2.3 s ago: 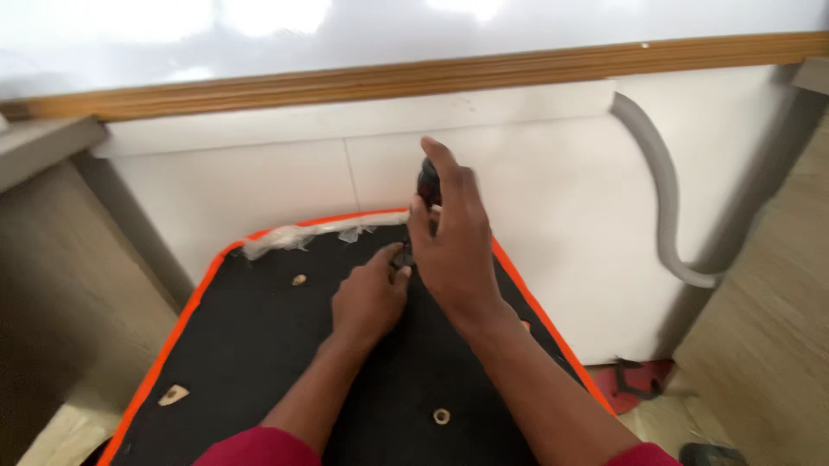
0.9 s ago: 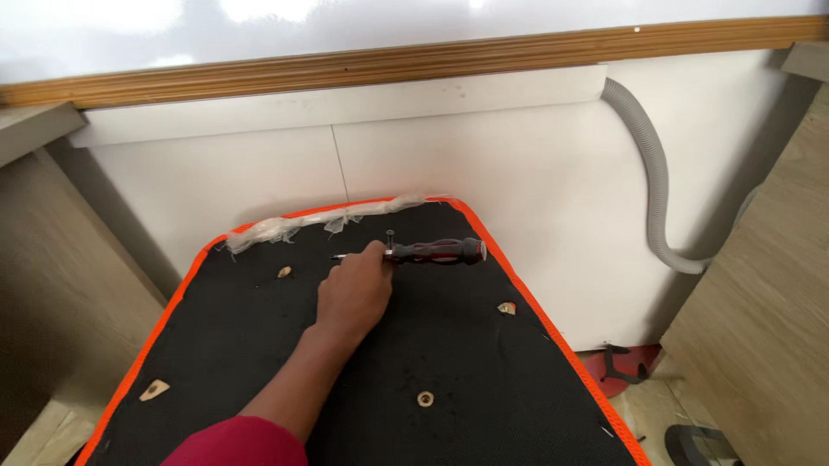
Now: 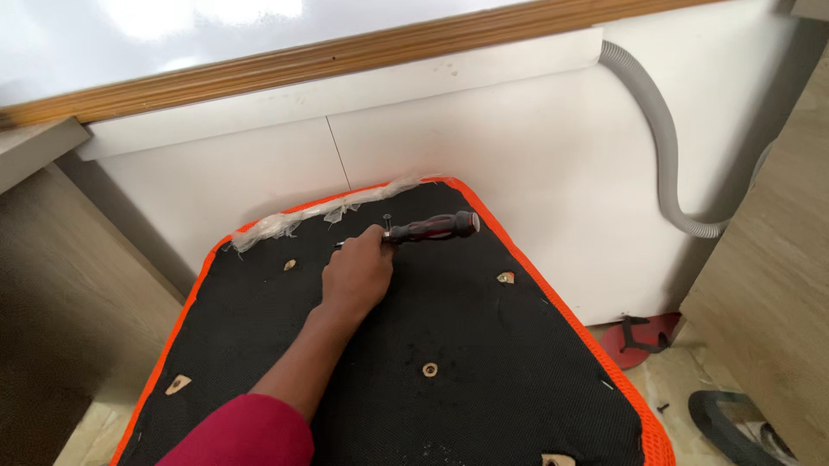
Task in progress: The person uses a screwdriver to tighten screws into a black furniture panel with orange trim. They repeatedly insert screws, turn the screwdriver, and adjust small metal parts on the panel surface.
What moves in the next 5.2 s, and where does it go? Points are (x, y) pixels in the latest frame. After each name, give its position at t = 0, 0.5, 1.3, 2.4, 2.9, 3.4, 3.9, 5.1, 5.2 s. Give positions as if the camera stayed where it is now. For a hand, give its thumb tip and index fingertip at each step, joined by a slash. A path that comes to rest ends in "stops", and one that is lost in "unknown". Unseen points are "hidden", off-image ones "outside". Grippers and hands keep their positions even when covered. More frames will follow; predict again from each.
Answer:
black and red handled screwdriver: (409, 233) (406, 231) (437, 222) (421, 268) (412, 291) (336, 337) (411, 309) (420, 305) (420, 305)
left hand: (392, 243)/(383, 244) (386, 240)/(379, 245) (399, 237)/(361, 213) (349, 249)/(341, 234) (365, 253)/(368, 235) (332, 226)/(331, 224) (349, 210)/(373, 238) (347, 212)/(341, 216) (322, 225)/(308, 218)
right hand: (378, 313)/(395, 297) (402, 357)/(414, 385) (481, 188)/(472, 196) (369, 255)/(378, 244) (359, 254)/(365, 258) (294, 337)/(310, 321) (358, 264)/(367, 259) (427, 226)/(433, 223) (434, 228)/(444, 220)

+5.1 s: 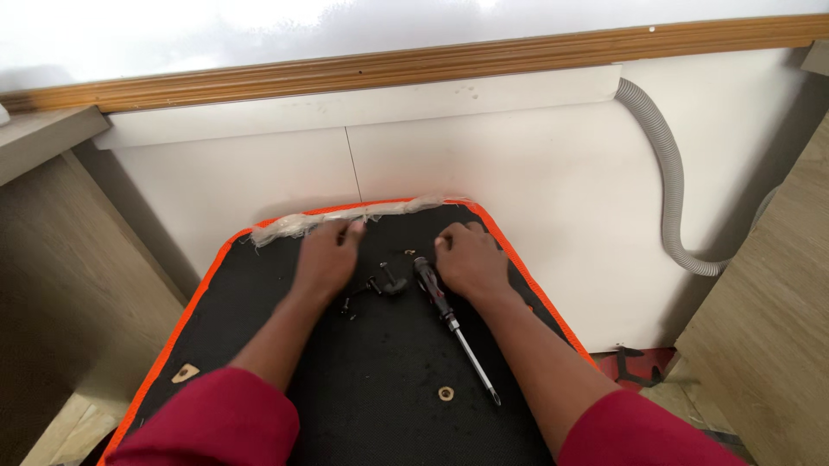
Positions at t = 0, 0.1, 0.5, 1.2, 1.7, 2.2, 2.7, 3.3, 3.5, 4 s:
long dark bolt: (387, 273) (387, 273) (387, 273) (387, 273) (387, 273) hidden hidden (401, 273) (389, 272) (376, 253)
left hand: (363, 226)/(355, 230) (336, 237)/(321, 230) (286, 244)/(231, 232) (273, 252)/(227, 241) (274, 249)/(231, 236) (273, 245)/(248, 235) (405, 273)/(396, 254) (409, 290)/(411, 270) (392, 286)/(402, 281) (387, 261)/(395, 263)
right hand: (439, 245)/(445, 242) (445, 247)/(455, 240) (390, 246)/(399, 245) (416, 205)/(422, 195) (423, 191)/(445, 177) (436, 209)/(439, 216) (402, 233)/(402, 259) (410, 258)/(423, 276) (411, 276)/(417, 277) (405, 265)/(407, 275)

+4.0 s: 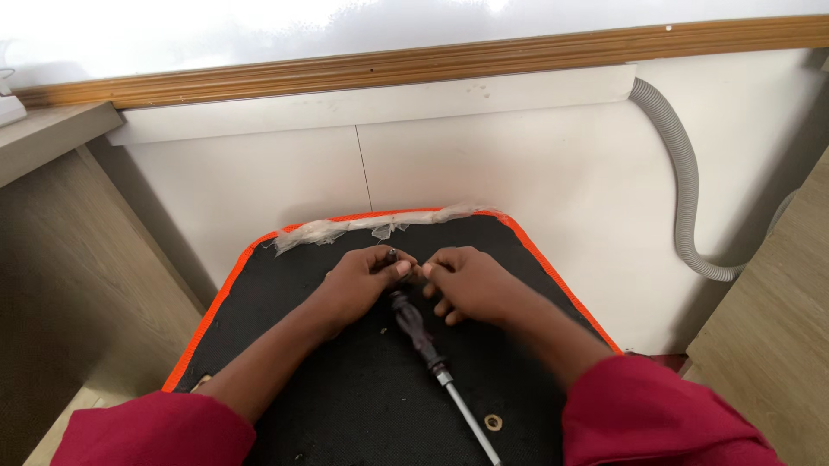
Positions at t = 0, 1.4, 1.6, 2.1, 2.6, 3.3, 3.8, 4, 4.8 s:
left hand: (405, 265)/(412, 267) (398, 247)/(401, 266) (398, 251)/(401, 270) (384, 237)/(395, 249) (391, 250)/(395, 252) stops
right hand: (424, 269)/(425, 280) (408, 249)/(408, 236) (408, 250)/(415, 266) (414, 263)/(413, 232) (407, 257)/(418, 248) (410, 253)/(418, 251) (409, 253)/(419, 217) (407, 258)/(408, 239) (406, 255)/(411, 243)

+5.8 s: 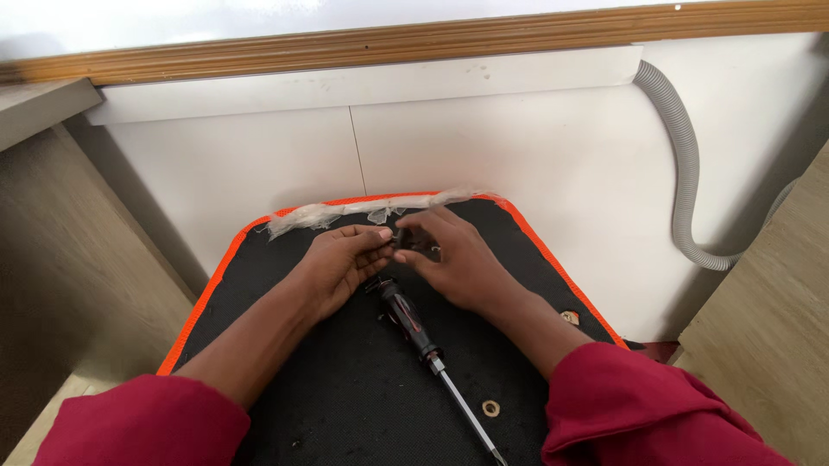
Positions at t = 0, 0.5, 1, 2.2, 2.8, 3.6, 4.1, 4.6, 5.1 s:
left hand: (384, 229)/(387, 235) (384, 230)/(384, 237) (384, 229)/(384, 235) (400, 237)/(402, 226) (394, 227)/(411, 230) (400, 225)/(417, 225) (391, 225)/(392, 223) stops
right hand: (394, 256)/(404, 223) (398, 252)/(410, 232) (396, 249)/(402, 223) (413, 235)/(422, 248) (410, 245)/(411, 234) (420, 219)/(426, 253) (400, 239)/(396, 235) (405, 243)/(408, 219) (397, 263)/(387, 223)

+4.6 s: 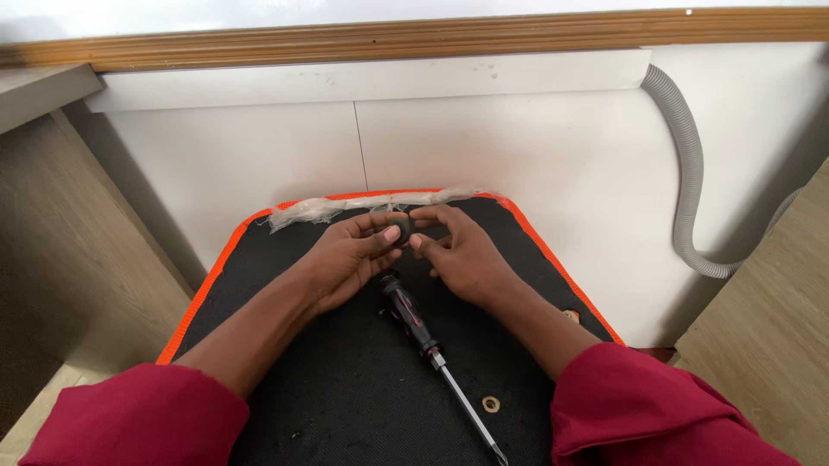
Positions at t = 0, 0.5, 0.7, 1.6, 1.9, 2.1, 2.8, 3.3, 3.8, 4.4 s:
left hand: (394, 227)/(404, 223) (399, 227)/(404, 221) (412, 231)/(414, 223) (404, 261)/(401, 249) (407, 279)/(406, 269) (403, 278)/(404, 271) (401, 261)/(399, 261) (380, 227)/(381, 223) (397, 223)/(405, 235) (404, 245)/(405, 243)
right hand: (411, 241)/(414, 216) (403, 261)/(395, 219) (404, 259)/(394, 222) (426, 248)/(443, 251) (417, 269)/(433, 269) (419, 276)/(430, 263) (409, 272)/(420, 264) (393, 264)/(400, 268) (388, 266)/(394, 239) (406, 262)/(406, 257)

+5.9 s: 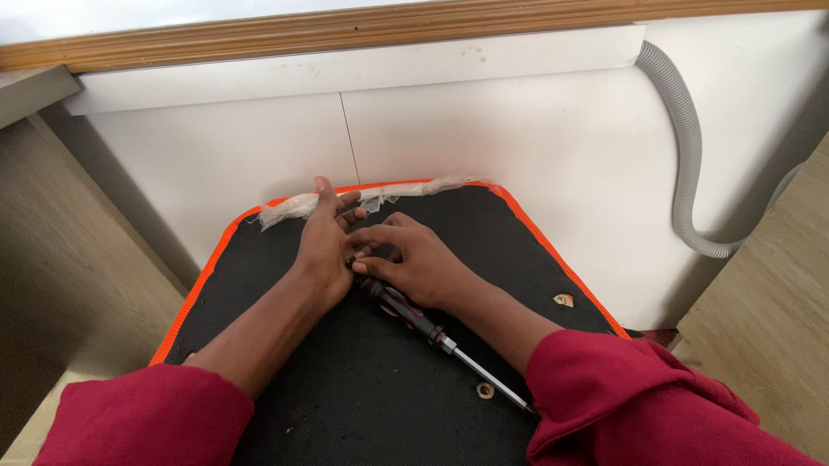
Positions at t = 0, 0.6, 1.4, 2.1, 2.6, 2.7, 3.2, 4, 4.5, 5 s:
long dark bolt: hidden (375, 264) (410, 232) (401, 229) (404, 234) (407, 235) (417, 242) (439, 238) (451, 236) hidden
left hand: (316, 181)/(360, 198) (343, 185)/(369, 201) (410, 268)/(406, 234) (378, 307)/(390, 276) (403, 297)/(383, 281) (401, 295)/(378, 286) (388, 279)/(375, 272) (372, 273)/(384, 269) (366, 279)/(376, 284) (372, 266)/(380, 266)
right hand: (356, 265)/(350, 238) (376, 250)/(380, 254) (414, 219)/(419, 231) (404, 216)/(410, 228) (410, 222)/(415, 233) (415, 222)/(419, 233) (421, 229)/(423, 240) (400, 269)/(402, 275) (459, 232)/(455, 228) (431, 227)/(431, 216)

